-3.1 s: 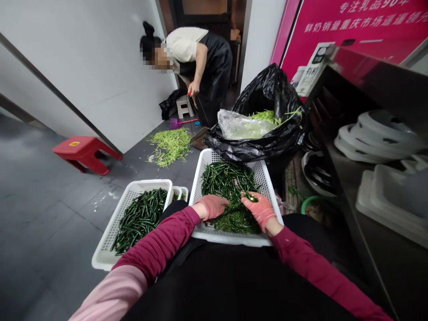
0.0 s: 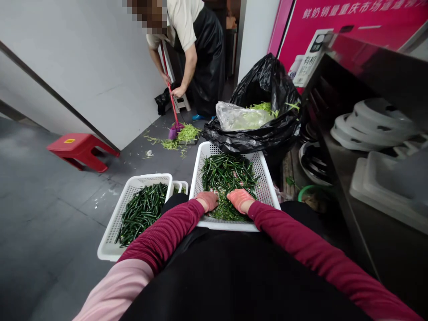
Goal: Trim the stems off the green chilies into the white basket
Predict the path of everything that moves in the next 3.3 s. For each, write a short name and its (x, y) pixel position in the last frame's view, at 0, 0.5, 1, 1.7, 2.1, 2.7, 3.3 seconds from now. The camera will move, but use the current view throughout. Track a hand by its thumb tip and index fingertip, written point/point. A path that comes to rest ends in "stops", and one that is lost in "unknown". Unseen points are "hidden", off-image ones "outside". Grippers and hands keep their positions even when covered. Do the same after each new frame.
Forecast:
bunch of green chilies: (253, 197) (246, 204) (254, 192) (247, 211) (249, 206) (245, 205) (246, 201)
left hand: (218, 204)/(216, 204) (238, 200)/(237, 208) (230, 201)/(228, 207) (236, 209)/(232, 214) (231, 203)/(228, 206) unknown
right hand: (241, 208)/(231, 204) (240, 192)/(237, 192) (244, 198)/(243, 191) (243, 200)/(241, 198) (245, 195)/(244, 194) (241, 195)/(241, 190) (243, 191)/(240, 192)

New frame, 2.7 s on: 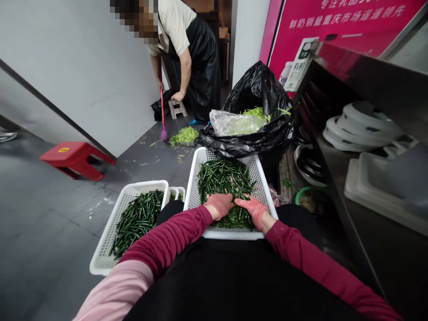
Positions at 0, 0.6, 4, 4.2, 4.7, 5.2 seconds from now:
right hand: (237, 200)/(237, 195) (239, 197)/(237, 198) (227, 176)/(227, 175) (228, 188)/(229, 184) (235, 193)/(232, 185) (241, 192)/(233, 197)

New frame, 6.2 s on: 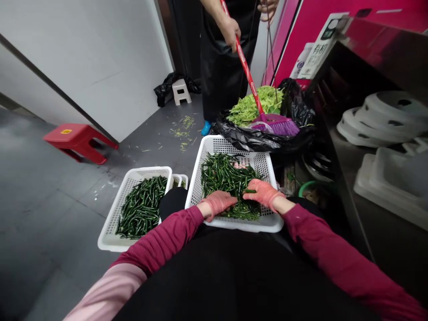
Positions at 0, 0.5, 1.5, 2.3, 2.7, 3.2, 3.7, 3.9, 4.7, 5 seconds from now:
bunch of green chilies: (248, 193) (249, 199) (256, 200) (251, 198) (244, 207) (262, 206) (240, 207) (256, 209) (254, 211) (258, 203)
left hand: (238, 199)/(234, 208) (241, 192)/(235, 199) (240, 218)/(237, 216) (238, 188)/(238, 194) (230, 186)/(228, 190) (223, 209)/(224, 206) (222, 205)/(222, 202) (224, 185)/(217, 181) (227, 210)/(222, 203) (228, 186)/(230, 182)
right hand: (242, 197)/(244, 195) (240, 196)/(245, 206) (246, 195)/(251, 199) (241, 198)/(241, 195) (234, 197)/(239, 203) (251, 197)/(248, 193) (234, 207)/(238, 212) (245, 195)/(249, 202) (245, 200)/(247, 201) (251, 195)/(252, 194)

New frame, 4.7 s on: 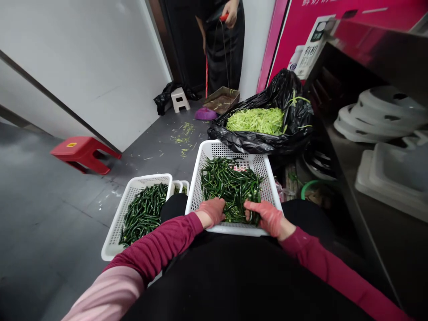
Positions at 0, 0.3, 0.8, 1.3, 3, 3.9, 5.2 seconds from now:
bunch of green chilies: (253, 214) (258, 205) (242, 211) (261, 207) (252, 214) (259, 200) (276, 199)
left hand: (228, 214)/(223, 206) (228, 189)/(230, 185) (226, 203)/(225, 204) (229, 190)/(226, 186) (242, 221)/(240, 218) (239, 180)/(235, 183) (252, 204)/(243, 203)
right hand: (244, 202)/(247, 203) (250, 197)/(251, 196) (235, 210)/(237, 210) (252, 199)/(251, 196) (247, 200)/(248, 203) (254, 191)/(253, 188) (271, 191)/(269, 186)

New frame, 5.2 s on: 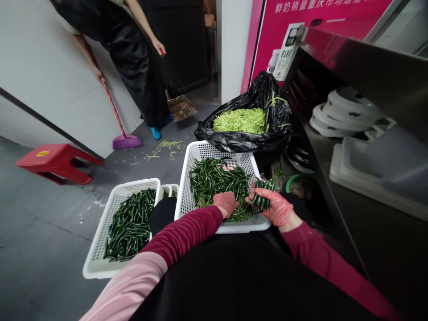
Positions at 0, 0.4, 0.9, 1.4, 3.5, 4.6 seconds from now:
bunch of green chilies: (261, 196) (245, 204) (237, 198) (237, 208) hidden hidden
left hand: (241, 203)/(233, 203) (236, 203)/(227, 203) (237, 208)/(228, 211) unknown
right hand: (256, 189)/(255, 185) (240, 195)/(241, 194) (233, 191)/(233, 189) (232, 200)/(232, 197) (233, 196)/(232, 195) (239, 186)/(234, 186)

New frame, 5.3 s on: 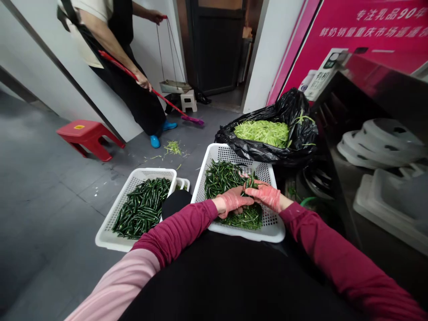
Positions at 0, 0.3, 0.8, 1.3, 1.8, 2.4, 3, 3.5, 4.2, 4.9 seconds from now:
bunch of green chilies: (249, 185) (245, 195) (245, 203) (247, 214) (244, 214) (239, 213) (245, 207) (259, 208) (275, 200) (292, 214)
left hand: (253, 203)/(252, 194) (252, 207)/(247, 209) (236, 194)/(235, 197) (239, 204)/(239, 203) (237, 203)/(236, 199) (245, 198)/(240, 208) (241, 211)/(242, 206) (242, 218)/(242, 214) (250, 197)/(250, 200) (261, 226)/(253, 222)
right hand: (245, 190)/(244, 188) (239, 198)/(237, 194) (240, 206)/(242, 210) (239, 214)/(243, 217) (237, 216)/(244, 220) (237, 220)/(235, 214) (239, 202)/(242, 200) (255, 198)/(253, 196) (265, 198)/(265, 194) (287, 197)/(287, 201)

